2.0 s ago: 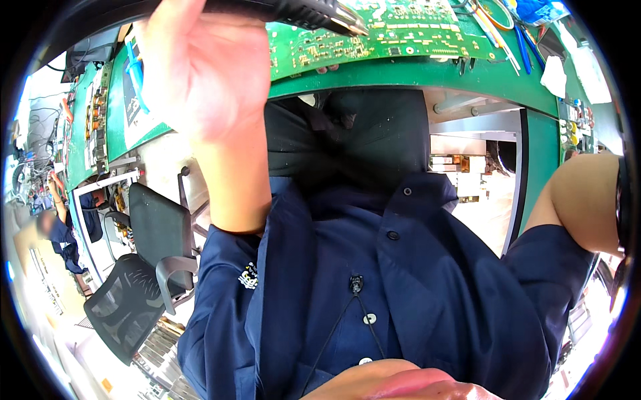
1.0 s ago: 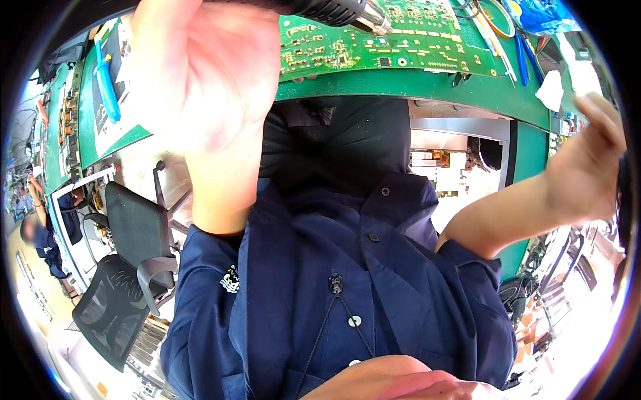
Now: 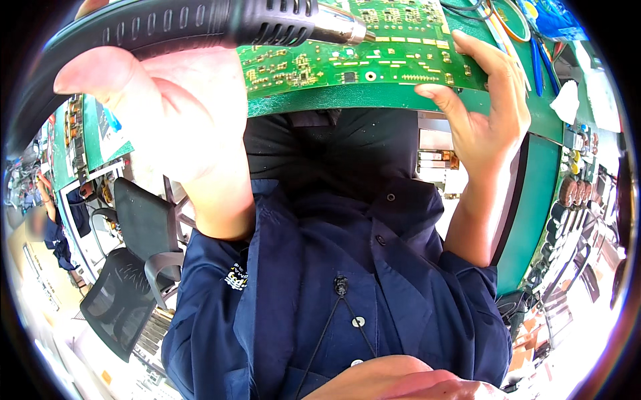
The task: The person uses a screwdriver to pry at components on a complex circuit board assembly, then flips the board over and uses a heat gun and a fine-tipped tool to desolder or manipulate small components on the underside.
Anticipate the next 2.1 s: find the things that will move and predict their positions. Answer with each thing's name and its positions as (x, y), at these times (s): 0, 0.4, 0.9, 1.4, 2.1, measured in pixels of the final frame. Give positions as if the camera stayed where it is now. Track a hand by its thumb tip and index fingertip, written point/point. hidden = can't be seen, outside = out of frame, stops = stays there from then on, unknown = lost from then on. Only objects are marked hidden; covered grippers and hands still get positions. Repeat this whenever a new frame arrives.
black heat gun: (185, 22) (184, 41) (170, 29) (151, 65) (103, 105)
large green circuit board: (316, 46) (307, 29) stops
left hand: (65, 104)/(92, 7) (84, 134)/(109, 11) (115, 72)/(129, 10) (151, 68)/(148, 12) (169, 94)/(119, 50)
right hand: (420, 84)/(456, 35) (538, 82)/(540, 78) (526, 77)/(528, 74) (527, 71)/(532, 71) (514, 68)/(524, 72)

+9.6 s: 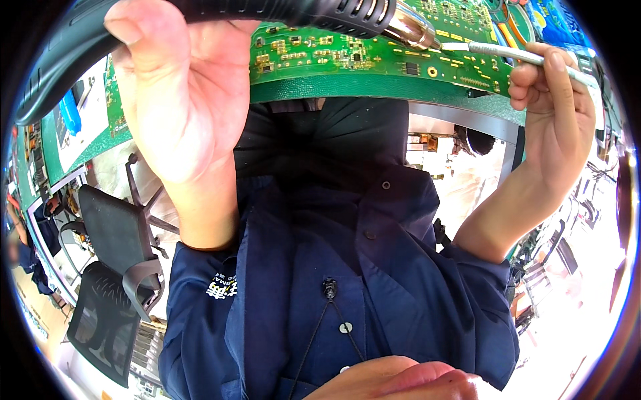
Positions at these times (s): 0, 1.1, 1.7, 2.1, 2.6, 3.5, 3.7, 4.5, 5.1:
black heat gun: (235, 8) outside (213, 13) (213, 10) hidden hidden hidden hidden hidden
silver craft knife: (521, 56) (480, 2) (474, 1) (472, 1) outside (473, 2) (491, 2) (519, 57) (511, 104)
right hand: (557, 62)/(528, 43) outside outside outside outside (511, 1)/outside (516, 4)/outside (549, 57)/(529, 43) (535, 126)/(529, 100)

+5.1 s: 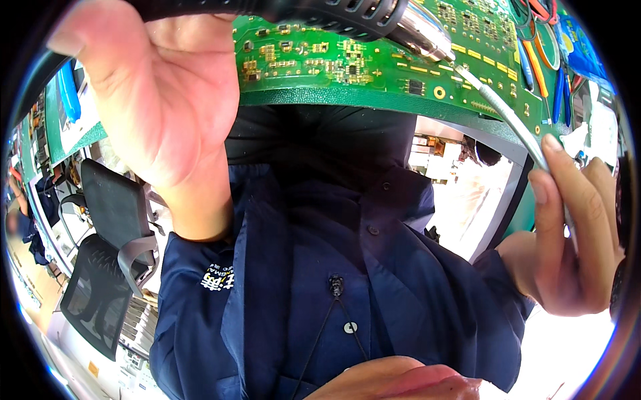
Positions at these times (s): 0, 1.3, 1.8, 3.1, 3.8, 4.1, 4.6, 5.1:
black heat gun: hidden hidden (225, 5) (206, 18) (205, 17) (205, 17) (209, 16) (210, 12)
silver craft knife: (526, 140) (565, 116) (522, 30) (494, 13) (476, 13) (468, 11) (465, 15) (463, 15)
right hand: (547, 169)/(547, 141) (582, 152)/(579, 112) unknown

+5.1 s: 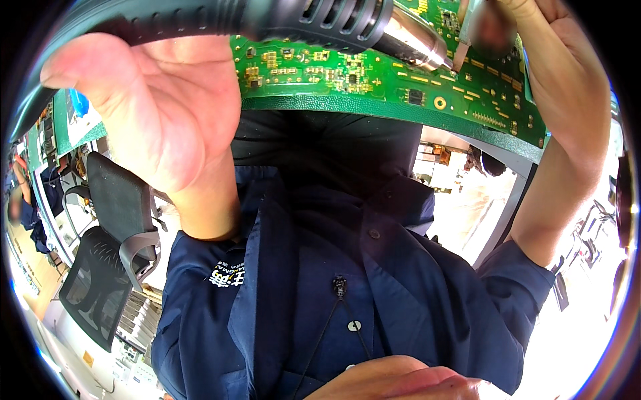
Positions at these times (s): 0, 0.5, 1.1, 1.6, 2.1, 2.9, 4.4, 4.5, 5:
black heat gun: (215, 17) (218, 10) (235, 8) (238, 8) (234, 7) (225, 5) hidden hidden hidden
silver craft knife: (468, 22) (541, 9) (467, 173) (463, 177) (455, 171) (486, 185) (466, 200) (455, 179) (440, 178)
right hand: (511, 54)/(499, 23) (556, 58)/(552, 23) (460, 173)/(473, 165) (451, 187)/(452, 163) (438, 182)/(436, 157) (480, 191)/(489, 158) (465, 194)/(480, 165) (445, 176)/(456, 153) (433, 171)/(432, 140)

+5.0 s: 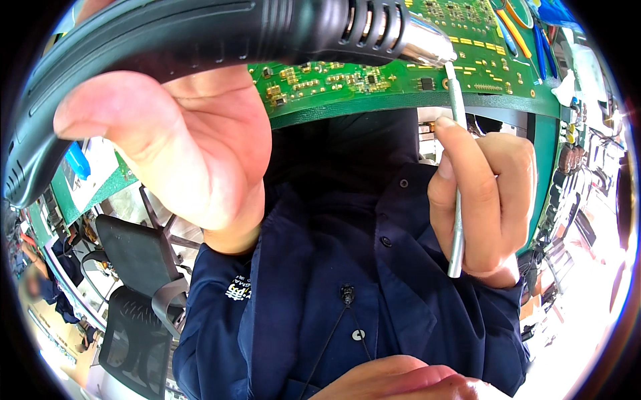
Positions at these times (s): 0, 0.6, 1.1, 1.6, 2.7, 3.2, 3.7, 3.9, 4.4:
black heat gun: hidden (206, 31) (205, 29) hidden hidden hidden (217, 41) (202, 42) (198, 39)
silver craft knife: (461, 150) (461, 134) (554, 71) (544, 73) (536, 58) (546, 53) (481, 152) (474, 147) (453, 150)
right hand: (452, 146)/(447, 119) (451, 140)/(452, 112) (588, 84)/(552, 54) (558, 61)/(523, 49) (551, 58)/(510, 42) (563, 52)/(525, 30) (477, 152)/(475, 120) (469, 150)/(467, 116) (444, 148)/(448, 108)

